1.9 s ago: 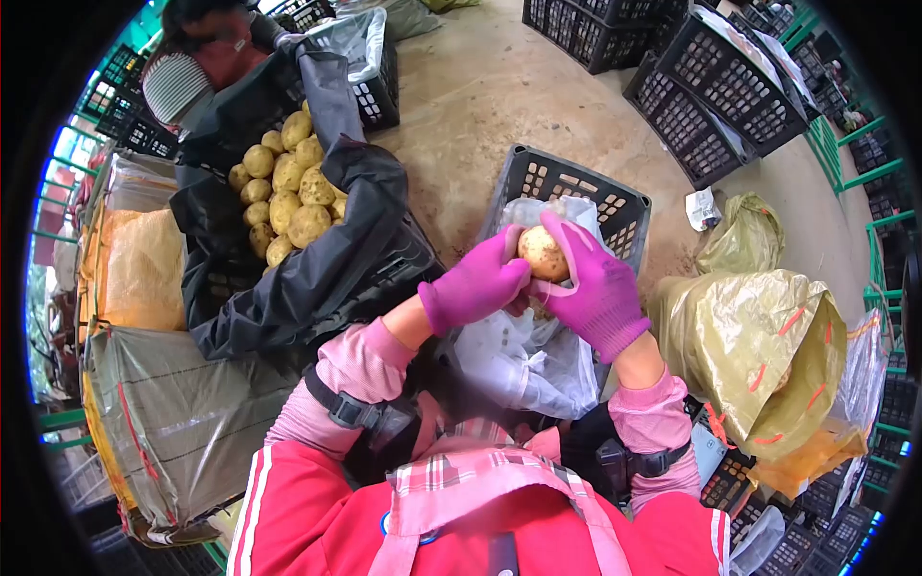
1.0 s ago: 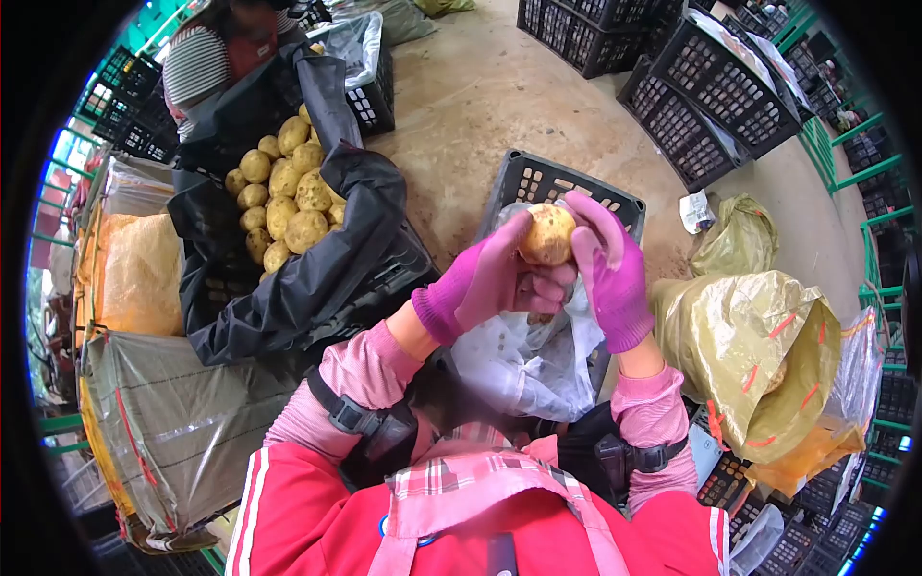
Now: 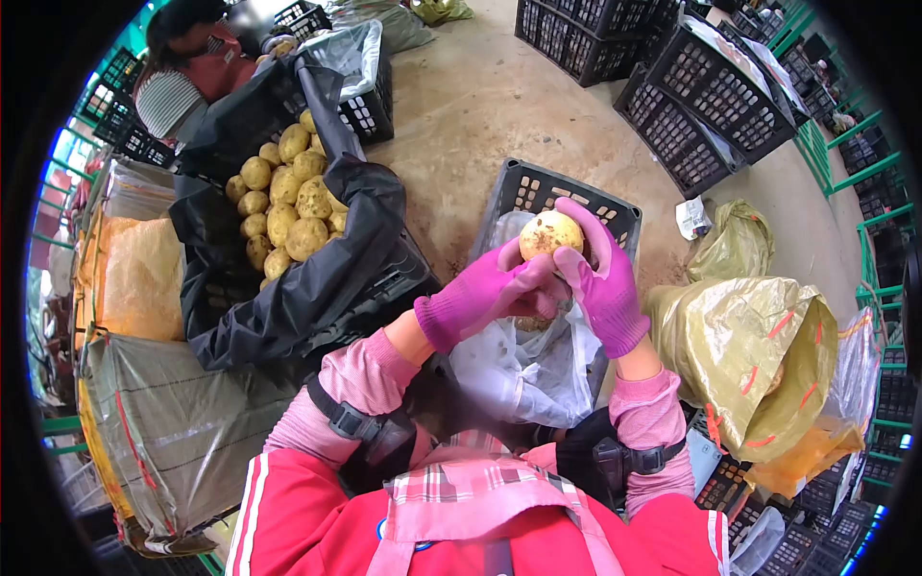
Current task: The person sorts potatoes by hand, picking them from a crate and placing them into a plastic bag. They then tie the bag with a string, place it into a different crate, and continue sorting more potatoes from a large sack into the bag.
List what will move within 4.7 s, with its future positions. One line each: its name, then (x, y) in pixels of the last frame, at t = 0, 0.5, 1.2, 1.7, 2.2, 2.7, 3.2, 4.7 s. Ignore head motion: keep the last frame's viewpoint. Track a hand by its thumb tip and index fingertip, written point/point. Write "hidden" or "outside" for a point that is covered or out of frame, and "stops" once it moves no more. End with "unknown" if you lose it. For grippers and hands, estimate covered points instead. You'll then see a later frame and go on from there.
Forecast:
round spotted potato: (550, 239) (549, 237) (131, 367) hidden hidden hidden hidden hidden
left hand: (539, 245)/(562, 258) (541, 242)/(554, 213) (153, 395)/(116, 346) (314, 336)/(344, 275) (477, 351)/(486, 314) (480, 330)/(485, 289) (482, 337)/(486, 297) (481, 263)/(482, 231)
right hand: (558, 249)/(561, 204) (553, 255)/(563, 205) (598, 226)/(587, 209) (582, 235)/(575, 227) (537, 291)/(540, 279) (508, 275)/(512, 259) (515, 303)/(516, 273) (570, 258)/(528, 235)

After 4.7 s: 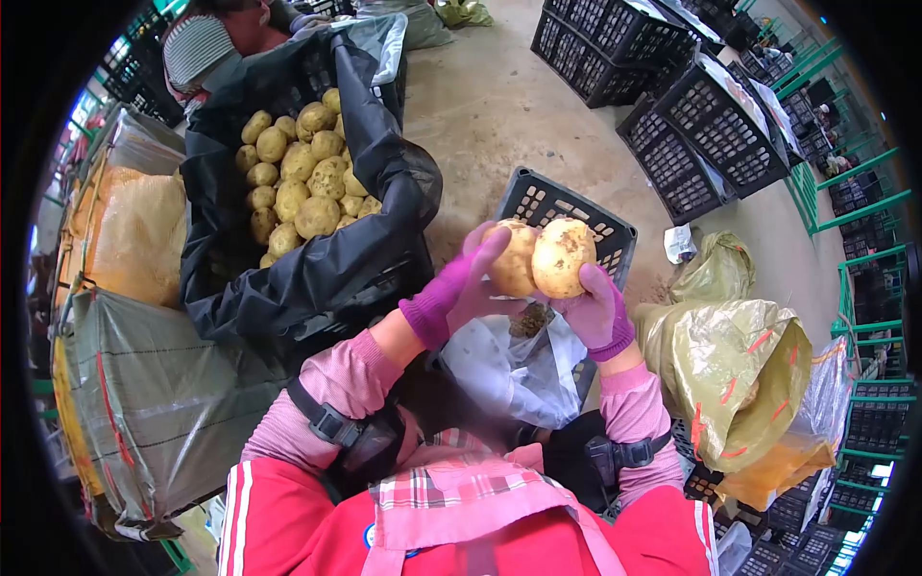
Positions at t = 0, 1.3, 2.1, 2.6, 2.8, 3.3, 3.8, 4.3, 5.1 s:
yellow potato: (563, 256) (549, 256) (362, 202) stops
oblong potato with dirt patches: (511, 259) (509, 335) (457, 269) (519, 265) (528, 272) (540, 279) (549, 282) (533, 255) (531, 262)
left hand: (507, 258)/(505, 230) (541, 265)/(559, 258) (448, 221)/(474, 218) (536, 256)/(519, 227) (514, 227)/(521, 233) (520, 236)/(540, 238) (540, 325)/(550, 253) (533, 285)/(520, 227) (507, 236)/(522, 219)
right hand: (594, 261)/(551, 238) (570, 259)/(578, 216) (457, 239)/(477, 177) (512, 303)/(552, 241) (511, 309)/(555, 244) (526, 320)/(573, 251) (539, 291)/(576, 245) (541, 285)/(574, 231) (510, 294)/(566, 225)

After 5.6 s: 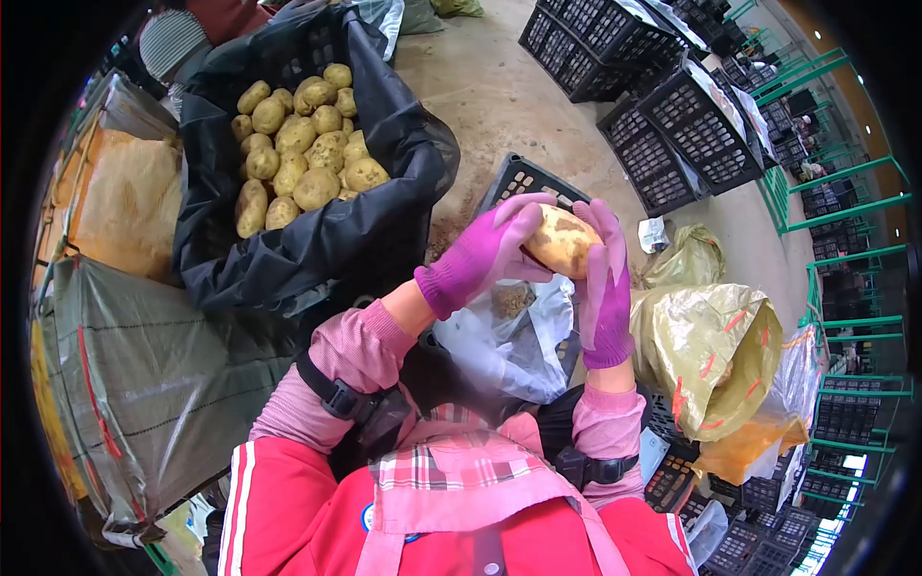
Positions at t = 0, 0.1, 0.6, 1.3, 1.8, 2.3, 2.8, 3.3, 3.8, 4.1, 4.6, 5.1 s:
oblong potato with dirt patches: (562, 242) (564, 241) (547, 236) (500, 163) hidden hidden hidden hidden hidden hidden hidden hidden
tan potato with dirt marks: hidden hidden hidden hidden hidden hidden hidden hidden (560, 239) (559, 237) (552, 223) (552, 217)
left hand: (537, 208)/(554, 210) (539, 213)/(557, 202) (548, 233)/(539, 184) (482, 204)/(478, 183) (486, 317)/(485, 285) (488, 350)/(481, 327) (498, 309)/(502, 278) (500, 312)/(501, 278) (538, 240)/(525, 241) (529, 212)/(557, 239) (558, 231)/(537, 197) (529, 189)/(534, 189)
right hand: (593, 245)/(592, 208) (595, 236)/(591, 208) (555, 251)/(581, 202) (498, 182)/(548, 125) (331, 98)/(319, 65) (500, 285)/(506, 284) (462, 304)/(456, 301) (464, 294)/(470, 295) (581, 253)/(538, 203) (566, 226)/(566, 197) (592, 214)/(580, 193) (548, 243)/(568, 194)

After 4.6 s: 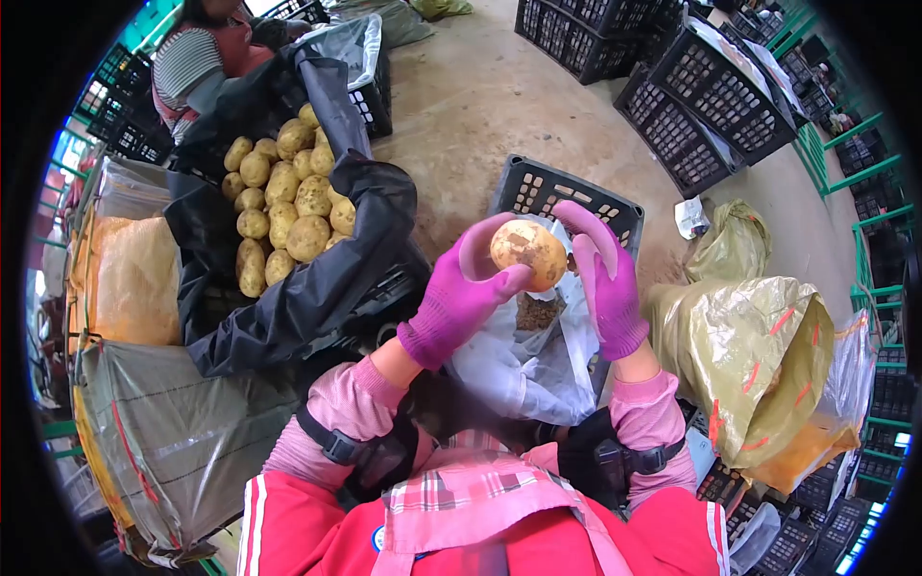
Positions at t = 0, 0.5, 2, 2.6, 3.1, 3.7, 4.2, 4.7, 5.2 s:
white plastic liner bag: (530, 346) (530, 346) (530, 346) (530, 346) (461, 277) (406, 332) (571, 333) (546, 307) (539, 296)
left hand: (528, 270)/(513, 222) (488, 222)/(508, 212) (490, 396)/(495, 373) (497, 352)/(505, 313) (488, 357)/(483, 334) (488, 327)/(482, 285) (522, 266)/(521, 265) (466, 252)/(467, 243) (527, 257)/(519, 244)
right hand: (575, 237)/(562, 208) (521, 284)/(546, 214) (530, 314)/(531, 311) (517, 288)/(526, 276) (544, 264)/(549, 258) (551, 239)/(538, 226) (570, 268)/(568, 250) (538, 294)/(541, 281) (547, 257)/(546, 255)

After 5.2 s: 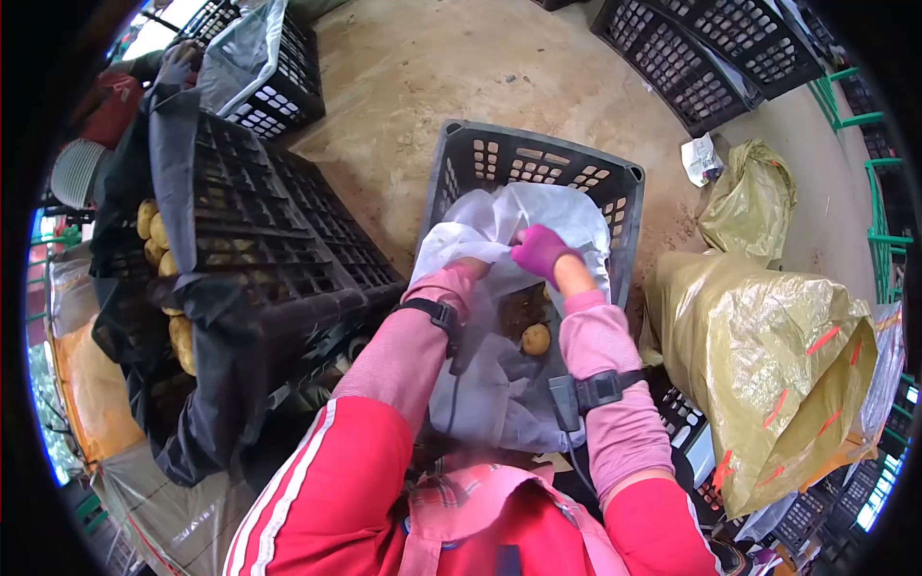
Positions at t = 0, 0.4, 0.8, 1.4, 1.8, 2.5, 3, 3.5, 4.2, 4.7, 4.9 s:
smooth tan potato: hidden hidden (505, 216) (435, 480) (132, 479) hidden hidden hidden hidden hidden hidden
pale yellow potato: hidden (542, 245) (571, 231) (520, 515) outside outside hidden hidden hidden hidden hidden
pair of small potatoes: (536, 338) (536, 338) (536, 338) (536, 338) (536, 338) (536, 338) (536, 338) (536, 338) (522, 262) (515, 488) outside
left hand: (496, 244)/(485, 227) (525, 239)/(513, 222) (500, 194)/(505, 196) (480, 503)/(397, 439) (141, 488)/(91, 451) outside (141, 464)/(161, 432) (429, 471)/(437, 417) (438, 443)/(448, 379) (426, 540)/(326, 495) (341, 533)/(274, 486)
right hand: (518, 247)/(519, 241) (531, 250)/(552, 242) (572, 226)/(573, 205) (537, 574)/(519, 416) outside outside (596, 418)/(584, 368) (522, 334)/(534, 334) (524, 252)/(521, 248) (657, 512)/(505, 523) outside/(158, 556)

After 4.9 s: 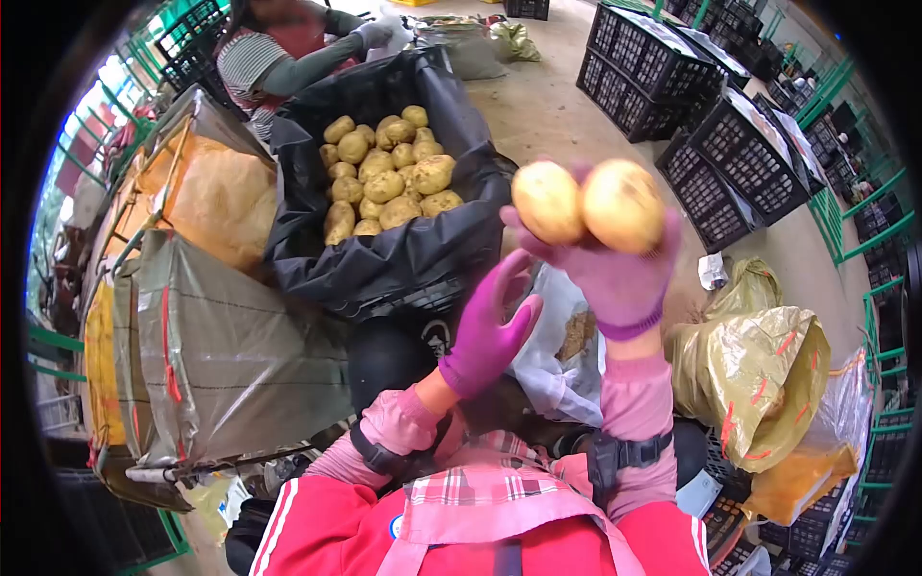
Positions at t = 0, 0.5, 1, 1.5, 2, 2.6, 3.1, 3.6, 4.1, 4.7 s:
white plastic liner bag: (559, 346) (559, 346) (624, 325) (663, 298) (628, 265) (658, 278) (673, 316) (750, 371) hidden (815, 483)
left hand: (542, 310)/(524, 256) (535, 352)/(530, 308) (536, 393)/(546, 373) (580, 259)/(584, 251) (557, 259)/(557, 253) (600, 296)/(605, 289) (579, 339)/(572, 266) (643, 290)/(652, 275) (729, 395)/(737, 366) (612, 378)/(613, 350)
right hand: (677, 213)/(584, 167) (630, 352)/(666, 334) (615, 396)/(624, 392) (621, 365)/(625, 356) (624, 271)/(628, 251) (622, 319)/(610, 303) (614, 303)/(607, 280) (646, 344)/(667, 314) (820, 488)/(830, 476) (797, 471)/(797, 476)

